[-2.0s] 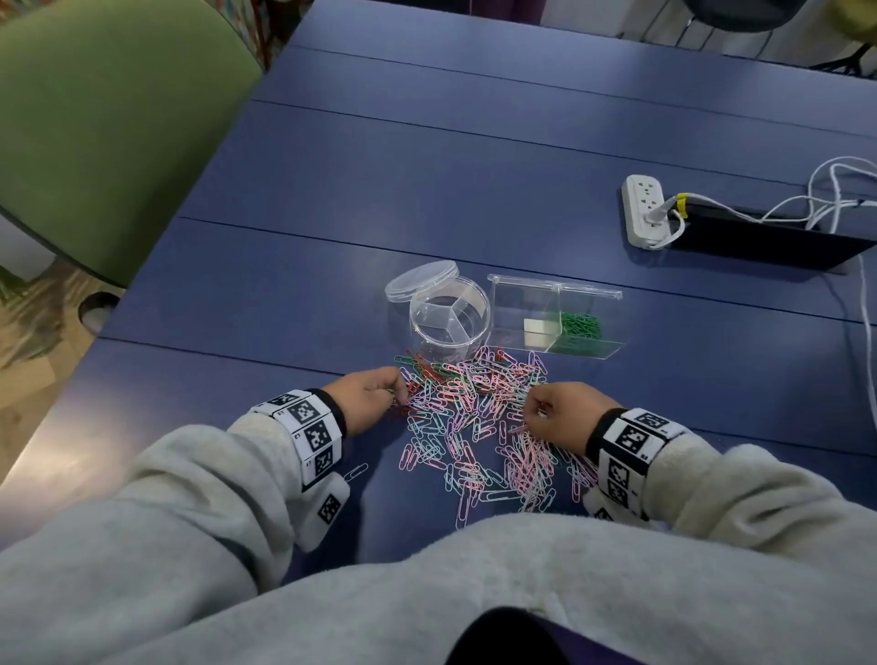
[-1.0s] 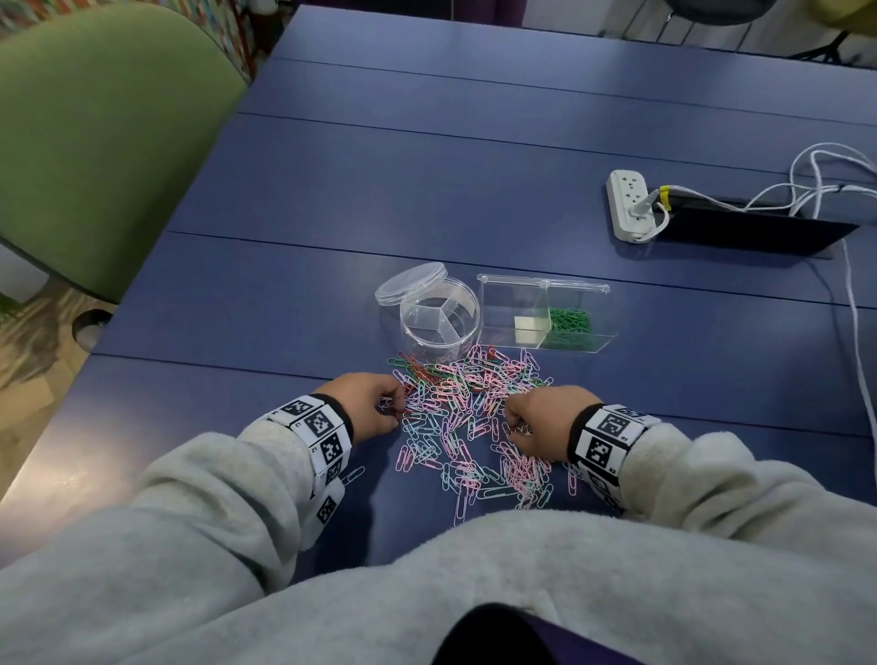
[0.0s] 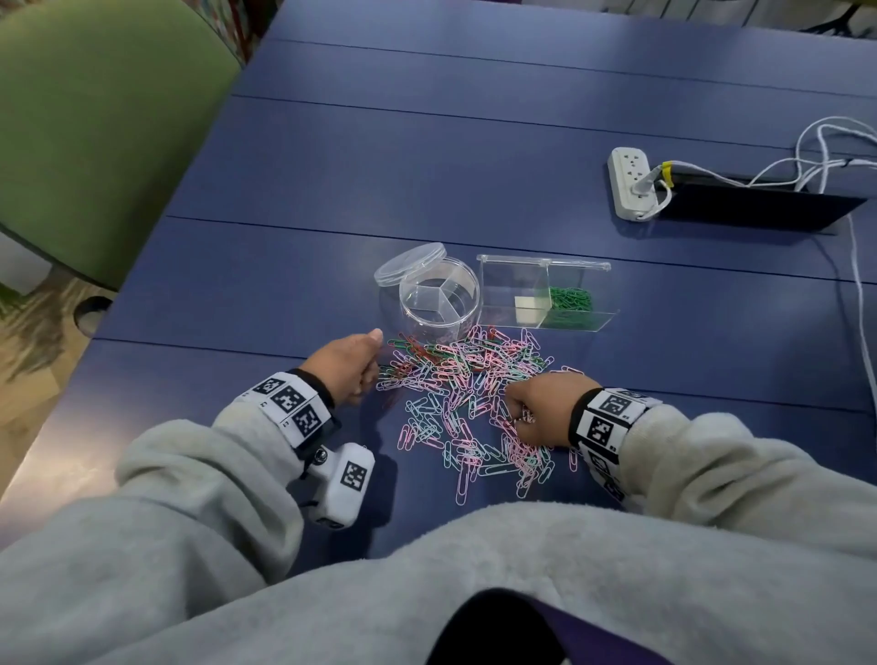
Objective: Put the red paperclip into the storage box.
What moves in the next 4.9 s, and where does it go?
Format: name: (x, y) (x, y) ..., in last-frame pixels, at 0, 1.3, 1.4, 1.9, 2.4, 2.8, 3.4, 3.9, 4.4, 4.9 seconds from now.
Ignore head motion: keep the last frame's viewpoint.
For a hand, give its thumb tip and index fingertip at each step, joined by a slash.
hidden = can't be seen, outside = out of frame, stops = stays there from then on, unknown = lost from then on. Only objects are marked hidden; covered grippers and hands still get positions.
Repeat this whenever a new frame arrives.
left hand: (375, 334)/(370, 359) (401, 411)/(384, 399) (400, 411)/(383, 399) (392, 398)/(387, 392) (394, 404)/(389, 404) (378, 378)/(375, 391) (359, 375)/(378, 362) (379, 354)/(375, 353) (407, 379)/(399, 373) (406, 384)/(398, 383)
right hand: (520, 423)/(517, 417) (515, 416)/(512, 407) (516, 418)/(512, 406) (535, 418)/(531, 403) (529, 428)/(531, 420) (521, 398)/(531, 400) (537, 364)/(514, 366) (496, 369)/(524, 382) (503, 384)/(496, 384) (510, 400)/(525, 399)

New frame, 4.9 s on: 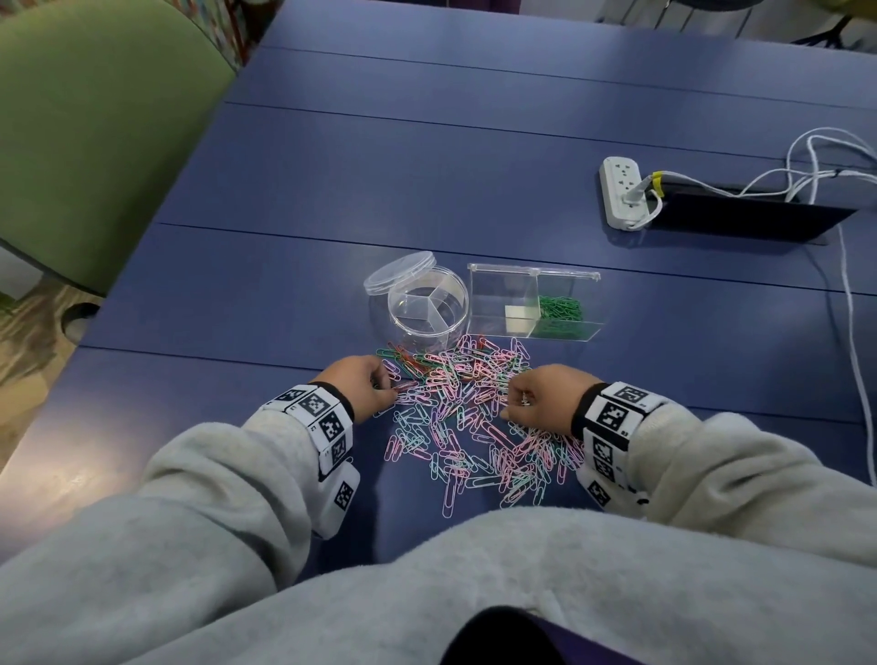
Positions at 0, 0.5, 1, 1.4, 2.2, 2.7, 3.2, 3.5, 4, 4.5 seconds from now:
left hand: (394, 393)/(386, 393) (371, 378)/(367, 397) (372, 368)/(400, 370) (364, 385)/(379, 387) (378, 360)/(389, 381) (412, 394)/(425, 371) (390, 364)/(394, 358) (386, 352)/(397, 341) (393, 376)/(372, 349) (400, 369)/(385, 363)
right hand: (499, 410)/(513, 410) (491, 398)/(492, 401) (518, 402)/(518, 408) (505, 426)/(496, 419) (522, 366)/(524, 371) (517, 386)/(463, 370) (527, 376)/(462, 355) (525, 406)/(470, 403) (512, 368)/(471, 352) (498, 370)/(479, 372)

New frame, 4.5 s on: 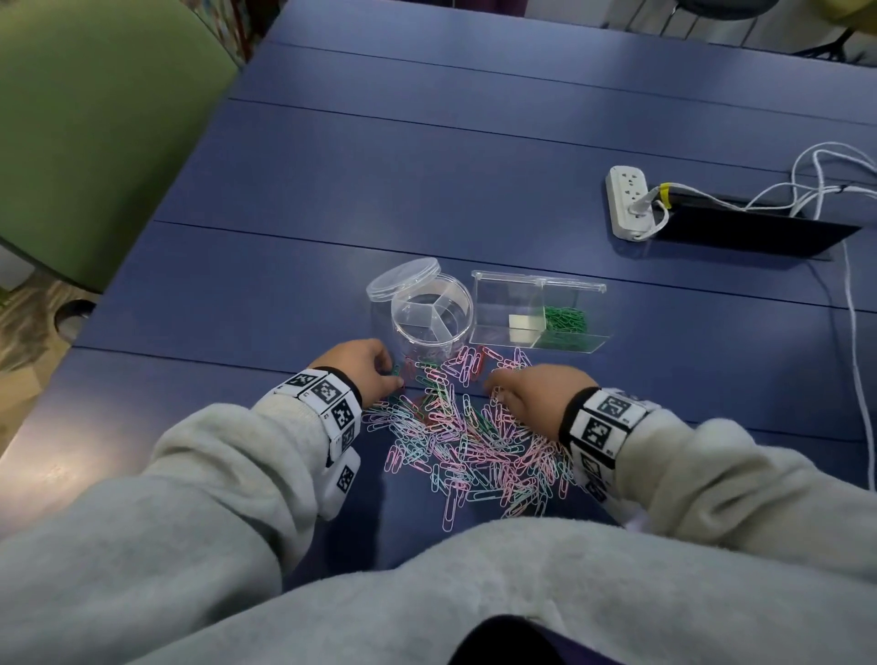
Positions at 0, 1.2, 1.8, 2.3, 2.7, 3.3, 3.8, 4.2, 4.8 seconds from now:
bunch of red paperclips: hidden (491, 371) (491, 382) (522, 374) (551, 367) hidden hidden hidden hidden
left hand: (402, 377)/(387, 371) (391, 382)/(380, 383) (386, 375)/(379, 372) (408, 388)/(397, 387) (377, 355)/(382, 364) (412, 361)/(397, 373) (405, 374)/(407, 371) (400, 371)/(393, 379) (382, 382)/(410, 366)
right hand: (501, 382)/(482, 382) (494, 368)/(493, 364) (497, 388)/(513, 387) (524, 351)/(532, 373) (539, 355)/(529, 360) (523, 331)/(523, 366) (479, 387)/(485, 381) (489, 384)/(497, 391) (501, 371)/(495, 380)

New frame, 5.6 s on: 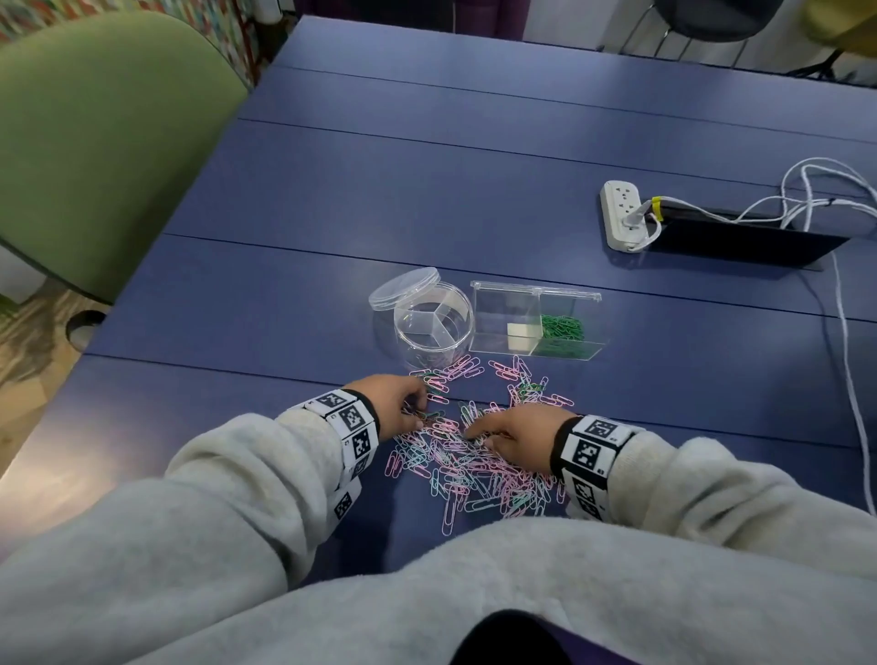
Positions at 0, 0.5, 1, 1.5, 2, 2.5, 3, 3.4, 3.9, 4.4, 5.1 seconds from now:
left hand: (425, 421)/(421, 406) (400, 372)/(397, 384) (385, 390)/(406, 400) (423, 421)/(423, 409) (421, 422)/(412, 416) (419, 405)/(422, 395) (424, 401)/(422, 393) (413, 371)/(409, 381) (410, 402)/(429, 410) (441, 433)/(445, 423) (442, 413)/(429, 416)
right hand: (483, 435)/(456, 435) (469, 410)/(459, 416) (461, 423)/(457, 423) (440, 440)/(444, 425) (477, 420)/(478, 422) (462, 418)/(466, 409) (457, 404)/(465, 408) (492, 362)/(498, 395) (521, 377)/(530, 406) (541, 402)/(547, 404) (524, 429)/(537, 432)

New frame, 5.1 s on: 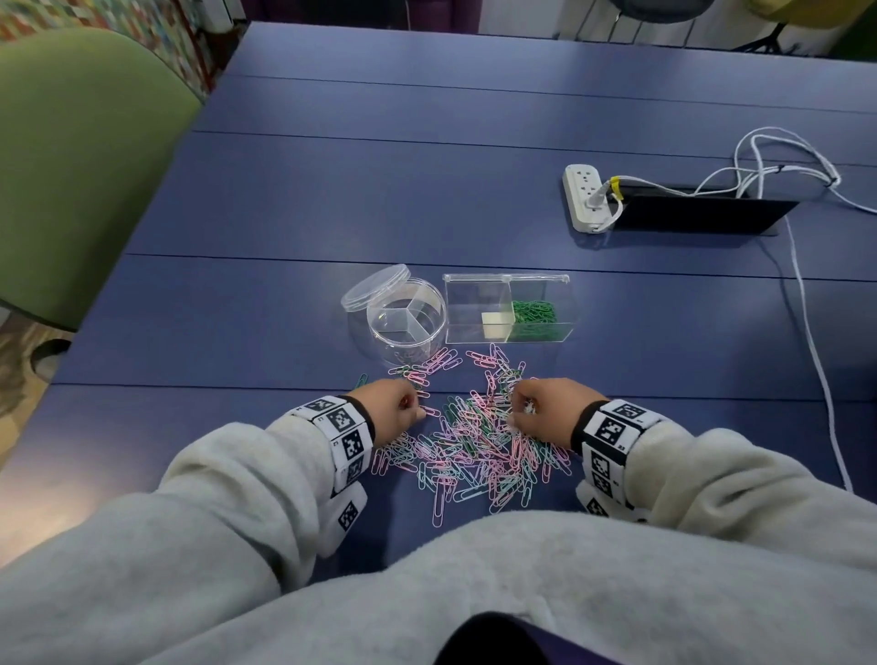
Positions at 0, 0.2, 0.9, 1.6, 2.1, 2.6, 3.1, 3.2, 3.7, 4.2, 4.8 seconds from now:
bunch of red paperclips: hidden hidden hidden hidden hidden hidden hidden hidden (509, 401) (495, 415) (479, 431)
bunch of red paperclips: (406, 402) hidden hidden hidden hidden hidden hidden hidden (459, 384) (432, 391) (403, 398)
left hand: (424, 407)/(411, 411) (419, 386)/(405, 398) (404, 392)/(418, 386) (478, 425)/(463, 421) (480, 447)/(482, 432) (473, 452)/(476, 447) (475, 426)/(466, 429) (476, 416)/(468, 419) (488, 391)/(482, 401) (451, 391)/(443, 398) (420, 408)/(411, 412)
right hand: (505, 414)/(518, 415) (507, 404)/(517, 408) (483, 390)/(483, 396) (521, 371)/(539, 394) (559, 404)/(557, 413) (553, 411)/(551, 421) (545, 401)/(540, 410) (537, 403)/(530, 413) (473, 413)/(484, 410) (486, 433)/(491, 431) (462, 449)/(470, 446)

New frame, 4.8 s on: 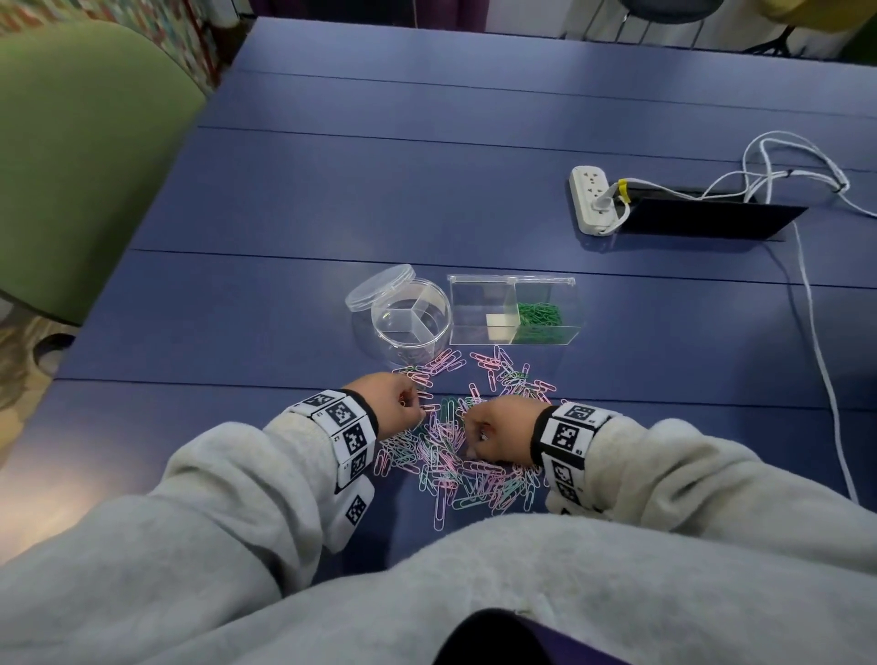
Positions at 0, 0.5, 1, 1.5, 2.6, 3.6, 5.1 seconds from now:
pile of mixed colored paperclips: (460, 447) (460, 447) (460, 447) (460, 447) (492, 445) (483, 435) (483, 435)
bunch of red paperclips: (482, 433) (484, 391) (486, 352) (487, 314) stops
bunch of red paperclips: (406, 399) (426, 371) (446, 343) (467, 314) stops
left hand: (424, 409)/(414, 413) (449, 330)/(449, 345) (475, 290)/(479, 294) (469, 275)/(480, 278) (437, 406)/(459, 394) (441, 401)/(443, 398) (441, 399)/(438, 397)
right hand: (465, 451)/(473, 448) (503, 327)/(517, 334) (499, 298)/(497, 298) (496, 297)/(488, 291) (533, 390)/(503, 386) (540, 382)/(525, 376) (476, 415)/(480, 411)

